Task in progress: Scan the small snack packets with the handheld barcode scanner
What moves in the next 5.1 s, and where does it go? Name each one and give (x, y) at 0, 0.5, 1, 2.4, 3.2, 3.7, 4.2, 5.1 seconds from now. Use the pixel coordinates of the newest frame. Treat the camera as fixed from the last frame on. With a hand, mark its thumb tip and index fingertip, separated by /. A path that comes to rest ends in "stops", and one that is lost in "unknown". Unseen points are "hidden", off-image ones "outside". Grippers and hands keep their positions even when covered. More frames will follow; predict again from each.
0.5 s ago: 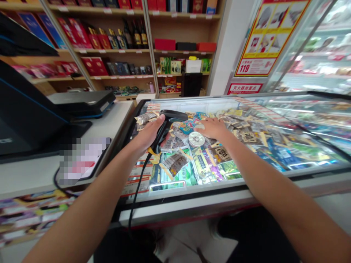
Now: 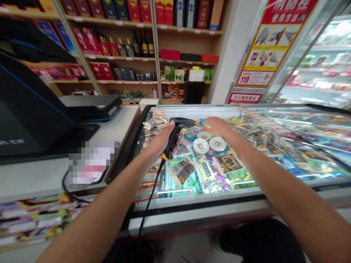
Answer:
black handheld barcode scanner: (178, 127) (179, 128) (191, 137) (181, 132) (173, 121) (174, 123) (179, 122) (169, 116)
small clear snack packet with yellow edges: (182, 171) (182, 171) (182, 171) (193, 144) (216, 139) hidden hidden hidden
small clear snack packet with yellow edges: hidden (201, 121) (209, 125) hidden hidden hidden hidden hidden
small clear snack packet with yellow edges: hidden hidden hidden hidden hidden hidden (202, 112) (218, 125)
left hand: (176, 120)/(179, 137) (181, 122)/(178, 142) (192, 135)/(185, 151) (182, 128)/(175, 146) (175, 118)/(170, 137) (178, 126)/(171, 138) (180, 123)/(174, 137) (166, 110)/(172, 130)
right hand: (202, 128)/(204, 121) (204, 116)/(203, 121) (215, 117)/(214, 125) (198, 152)/(193, 134) (216, 144)/(216, 131) (181, 124)/(188, 127) (199, 117)/(203, 109) (214, 127)/(214, 126)

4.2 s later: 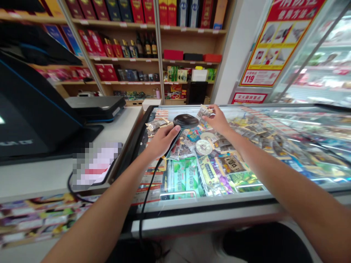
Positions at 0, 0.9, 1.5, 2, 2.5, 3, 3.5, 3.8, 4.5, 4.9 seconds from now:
black handheld barcode scanner: (183, 123) (172, 117) (173, 120) (185, 131) (181, 126) (180, 128) (188, 138) (191, 140) (168, 116) (170, 120)
small clear snack packet with yellow edges: (205, 113) (221, 126) hidden hidden hidden hidden hidden hidden hidden hidden
small clear snack packet with yellow edges: hidden (181, 135) (184, 131) (208, 124) (226, 144) hidden hidden hidden hidden hidden
small clear snack packet with yellow edges: hidden hidden hidden hidden (187, 145) (182, 144) (203, 134) (208, 133) hidden hidden
left hand: (183, 125)/(177, 139) (169, 111)/(175, 131) (173, 117)/(173, 136) (185, 128)/(179, 147) (180, 122)/(176, 141) (182, 127)/(176, 141) (185, 143)/(174, 151) (188, 146)/(177, 152) (163, 112)/(168, 130) (169, 116)/(168, 134)
right hand: (202, 118)/(206, 110) (218, 129)/(217, 127) (184, 131)/(189, 129) (205, 122)/(208, 120) (224, 132)/(224, 132) (184, 149)/(186, 136) (211, 134)/(201, 124) (215, 133)/(206, 122) (184, 138)/(189, 139) (173, 149)/(177, 140)

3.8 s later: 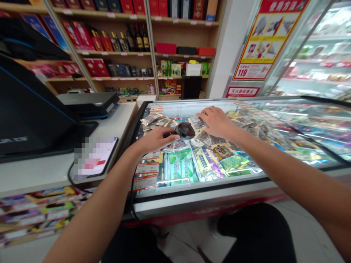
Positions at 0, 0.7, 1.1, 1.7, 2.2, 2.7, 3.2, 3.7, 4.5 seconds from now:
black handheld barcode scanner: (183, 131) (160, 109) (162, 113) (179, 125) (181, 127) (183, 128) (174, 115) (157, 110) (172, 119)
small clear snack packet with yellow edges: hidden (169, 138) (169, 135) (200, 127) (201, 128) (203, 128) (220, 120) hidden hidden
small clear snack packet with yellow edges: hidden hidden hidden hidden hidden hidden hidden (167, 128) (186, 125)
left hand: (180, 137)/(171, 143) (155, 105)/(161, 122) (161, 109)/(161, 126) (174, 127)/(167, 142) (176, 132)/(165, 142) (177, 135)/(166, 142) (172, 119)/(165, 133) (155, 105)/(158, 120) (172, 120)/(166, 134)
right hand: (207, 125)/(198, 115) (177, 131)/(183, 132) (168, 142)/(172, 133) (195, 135)/(193, 129) (198, 135)/(197, 130) (201, 135)/(197, 126) (223, 120)/(226, 122) (200, 122)/(202, 117) (188, 123)/(191, 116)

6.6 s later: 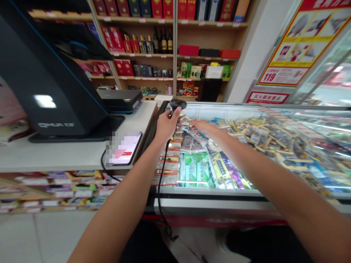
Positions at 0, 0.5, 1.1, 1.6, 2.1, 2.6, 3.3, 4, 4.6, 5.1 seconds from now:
black handheld barcode scanner: (176, 107) (207, 125) (211, 127) (189, 105) (171, 108) (181, 111) (216, 126) (221, 129) (193, 108) (166, 100)
small clear snack packet with yellow edges: (186, 123) (230, 125) (252, 121) hidden hidden hidden hidden hidden hidden hidden
small clear snack packet with yellow edges: hidden hidden hidden hidden (184, 122) (191, 121) (231, 117) (240, 119) hidden hidden
left hand: (181, 107)/(178, 119) (204, 128)/(193, 140) (208, 130)/(197, 141) (188, 100)/(187, 116) (172, 103)/(174, 117) (182, 111)/(181, 123) (214, 129)/(202, 142) (219, 133)/(205, 146) (193, 104)/(192, 120) (164, 98)/(173, 115)
right hand: (186, 125)/(188, 127) (232, 121)/(236, 123) (261, 118)/(263, 122) unknown

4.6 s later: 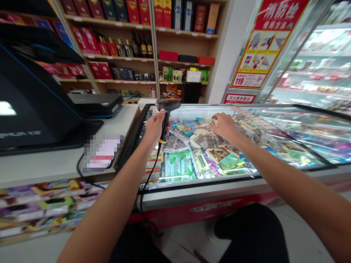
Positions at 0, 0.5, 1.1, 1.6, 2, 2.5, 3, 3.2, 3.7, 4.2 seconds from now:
black handheld barcode scanner: (167, 110) (143, 104) (146, 103) (176, 113) (191, 124) (192, 126) (179, 115) (162, 110) (146, 110) (170, 114)
small clear snack packet with yellow edges: hidden hidden (164, 124) (194, 118) (207, 123) (206, 124) (213, 128) hidden hidden hidden
small clear snack packet with yellow edges: hidden hidden hidden hidden hidden hidden hidden hidden (162, 124) (185, 120)
left hand: (166, 107)/(168, 121) (140, 102)/(151, 117) (145, 102)/(154, 117) (176, 117)/(172, 130) (188, 133)/(182, 140) (188, 133)/(182, 143) (178, 118)/(175, 130) (158, 105)/(165, 119) (149, 109)/(154, 121) (168, 112)/(170, 127)
right hand: (212, 122)/(212, 119) (158, 121)/(165, 122) (162, 127)/(168, 125) (196, 116)/(196, 119) (207, 114)/(213, 122) (202, 116)/(210, 123) (212, 118)/(217, 123) (215, 122)/(217, 120) (164, 126)/(160, 121) (188, 117)/(185, 117)

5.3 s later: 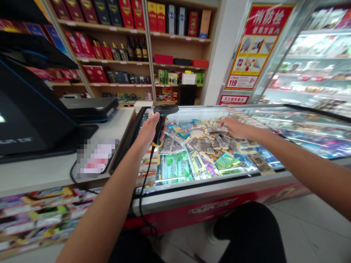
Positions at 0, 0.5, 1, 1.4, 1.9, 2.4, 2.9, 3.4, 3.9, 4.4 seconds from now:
black handheld barcode scanner: (163, 115) (144, 109) (147, 111) (167, 116) (183, 128) (185, 129) (159, 112) (156, 113) (156, 114) (159, 114)
small clear snack packet with yellow edges: hidden (157, 133) (169, 131) (177, 130) (198, 125) (198, 126) (207, 126) hidden hidden hidden
left hand: (160, 111)/(164, 125) (148, 109)/(150, 121) (150, 113)/(152, 125) (166, 120)/(163, 132) (179, 136)/(173, 143) (182, 136)/(175, 144) (158, 113)/(160, 127) (152, 113)/(159, 128) (153, 113)/(159, 129) (158, 114)/(160, 127)
right hand: (229, 129)/(220, 127) (155, 135)/(156, 130) (155, 139)/(155, 132) (184, 134)/(177, 124) (198, 132)/(195, 111) (197, 134)/(192, 111) (205, 127)/(206, 120) (150, 138)/(144, 131) unknown

